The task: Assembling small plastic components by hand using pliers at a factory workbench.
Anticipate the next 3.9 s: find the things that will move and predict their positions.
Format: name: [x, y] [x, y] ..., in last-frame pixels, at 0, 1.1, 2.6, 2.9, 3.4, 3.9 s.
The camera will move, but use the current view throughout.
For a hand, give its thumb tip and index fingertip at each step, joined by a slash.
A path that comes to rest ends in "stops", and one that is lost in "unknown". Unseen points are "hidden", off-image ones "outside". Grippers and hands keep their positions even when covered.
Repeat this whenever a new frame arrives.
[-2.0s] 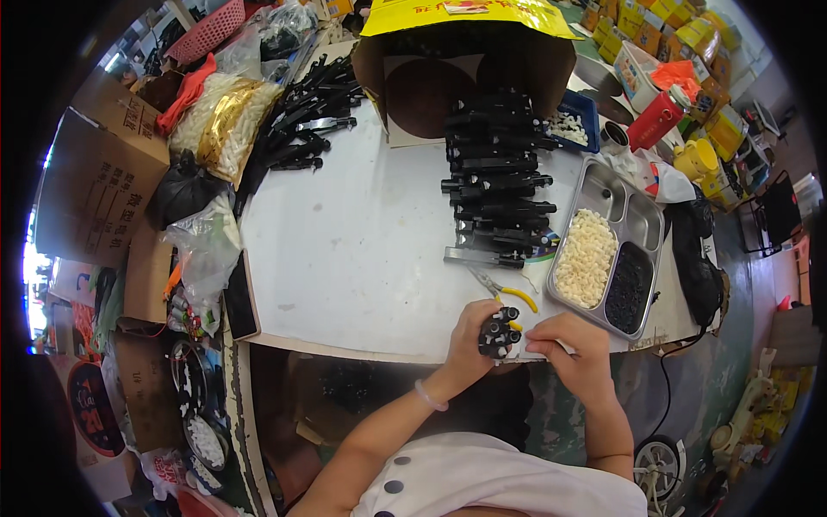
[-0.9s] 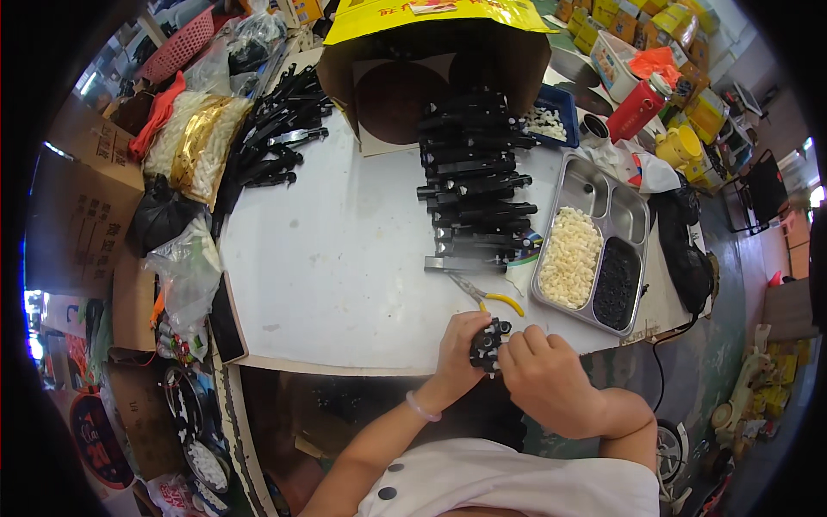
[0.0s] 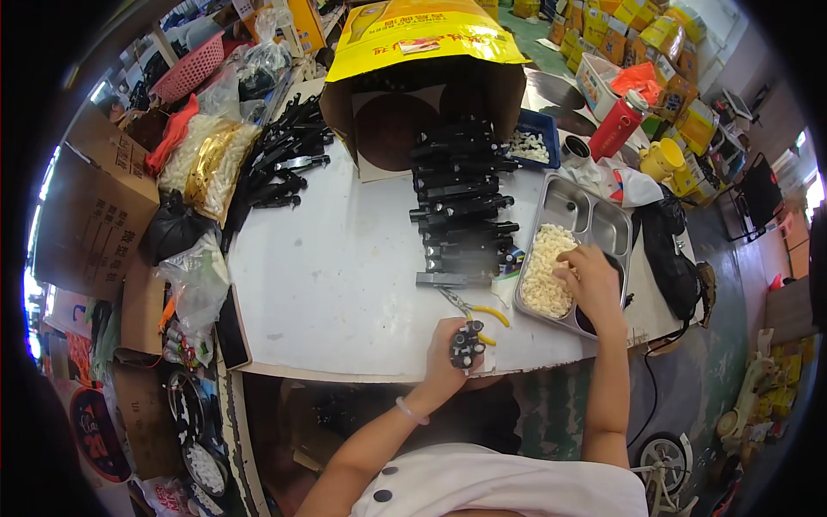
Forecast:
bundle of black plastic parts: [467, 345] [474, 349] [475, 348] [475, 351] [475, 355] [467, 312]
left hand: [481, 352]/[464, 322] [487, 357]/[469, 323] [488, 354]/[471, 324] [488, 358]/[472, 324] [488, 357]/[476, 325] [475, 330]/[463, 289]
right hand: [559, 273]/[565, 262] [484, 334]/[490, 330] [488, 343]/[487, 332] [467, 348]/[474, 340] [487, 362]/[482, 347] [505, 323]/[508, 331]

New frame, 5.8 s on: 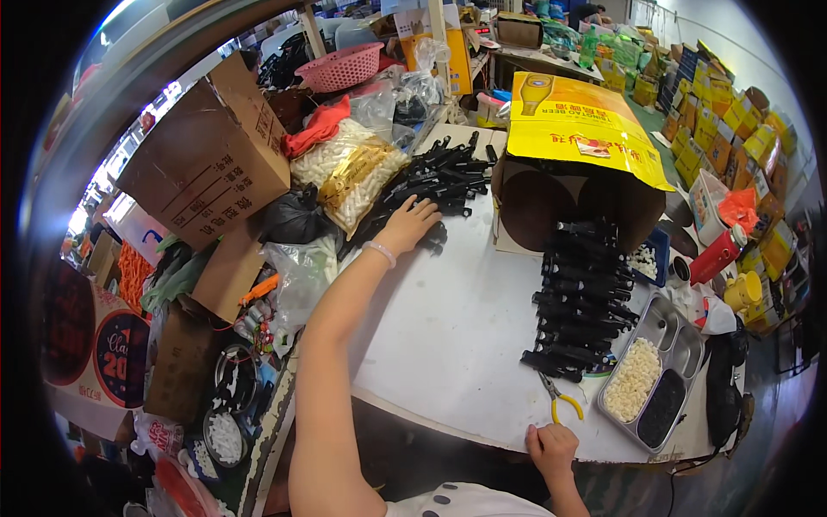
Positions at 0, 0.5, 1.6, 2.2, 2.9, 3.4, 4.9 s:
bundle of black plastic parts: [426, 230] [438, 271] [492, 376] [472, 387] [453, 377] [525, 419] [536, 427]
left hand: [415, 238]/[437, 219] [422, 273]/[445, 261] [509, 396]/[485, 348] [489, 395]/[482, 371] [446, 368]/[457, 352] [536, 421]/[534, 396] [545, 432]/[547, 404]
right hand: [532, 429]/[541, 442] [531, 427]/[541, 441] [473, 401]/[508, 356] [514, 441]/[533, 411] [550, 451]/[550, 441] [658, 404]/[663, 402] [567, 427]/[561, 414]

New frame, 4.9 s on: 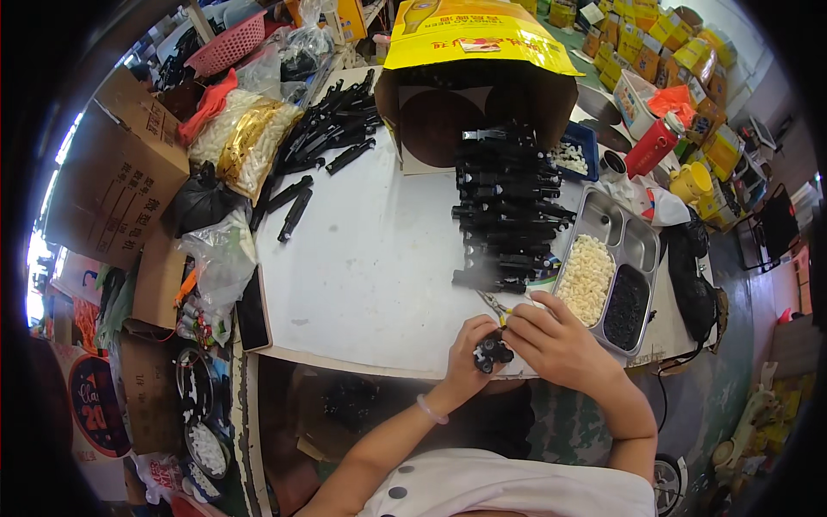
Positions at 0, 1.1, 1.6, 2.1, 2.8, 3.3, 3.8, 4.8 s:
right hand: [522, 344]/[510, 331] [623, 298]/[627, 293] [624, 289]/[627, 285] [525, 359]/[523, 351] [549, 358]/[531, 346] [615, 311]/[611, 300] [623, 297]/[627, 291] [513, 347]/[512, 337]

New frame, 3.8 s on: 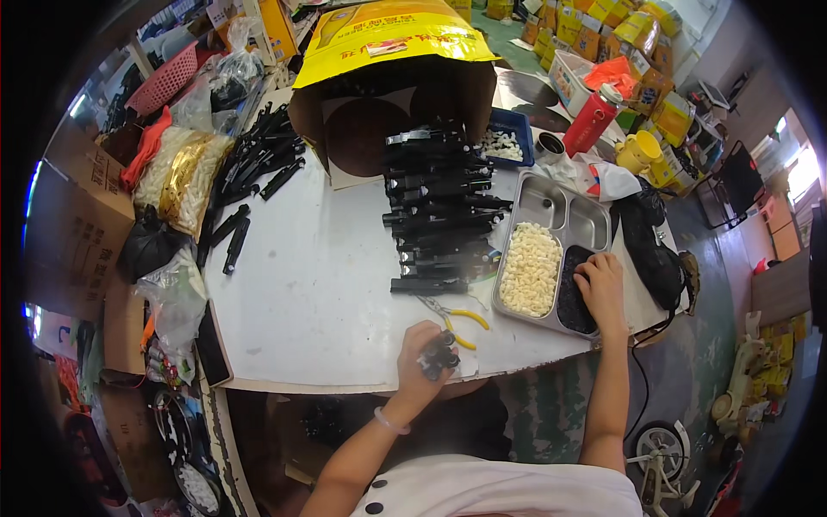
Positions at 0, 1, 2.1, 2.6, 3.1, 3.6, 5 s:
right hand: [578, 279]/[581, 273] [456, 351]/[451, 341] [548, 300]/[542, 290] [575, 279]/[580, 273] [564, 284]/[570, 278] [464, 377]/[459, 366] [480, 357]/[461, 363]

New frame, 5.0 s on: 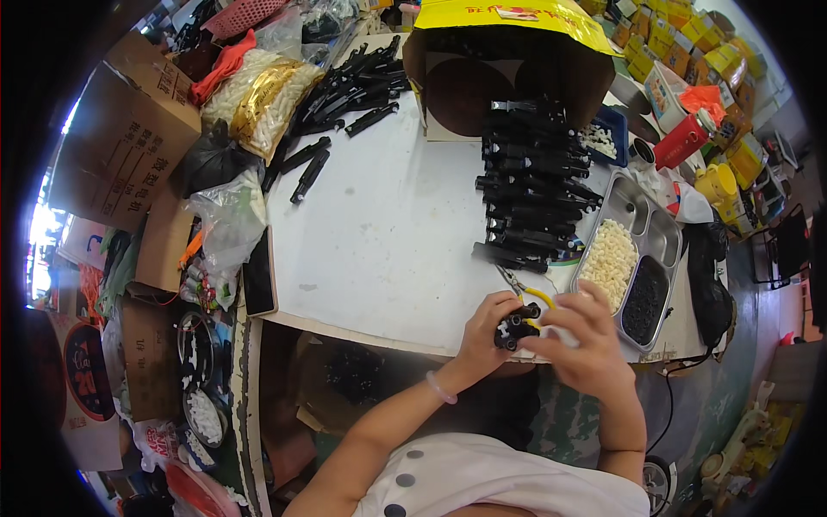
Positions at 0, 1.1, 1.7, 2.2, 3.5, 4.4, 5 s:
right hand: [551, 340]/[535, 342] [616, 285]/[615, 279] [529, 346]/[539, 337] [559, 355]/[556, 350] [561, 324]/[566, 310] [554, 334]/[552, 318] [546, 327]/[545, 316]

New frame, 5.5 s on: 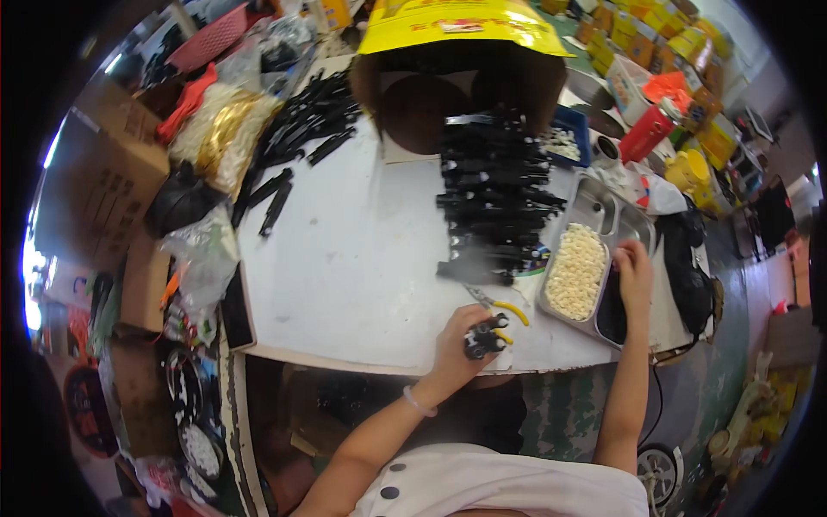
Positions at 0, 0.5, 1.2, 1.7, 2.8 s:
right hand: [617, 252]/[617, 248] [498, 365]/[491, 347] [491, 357]/[490, 341] [495, 365]/[497, 349] [564, 298]/[564, 283]

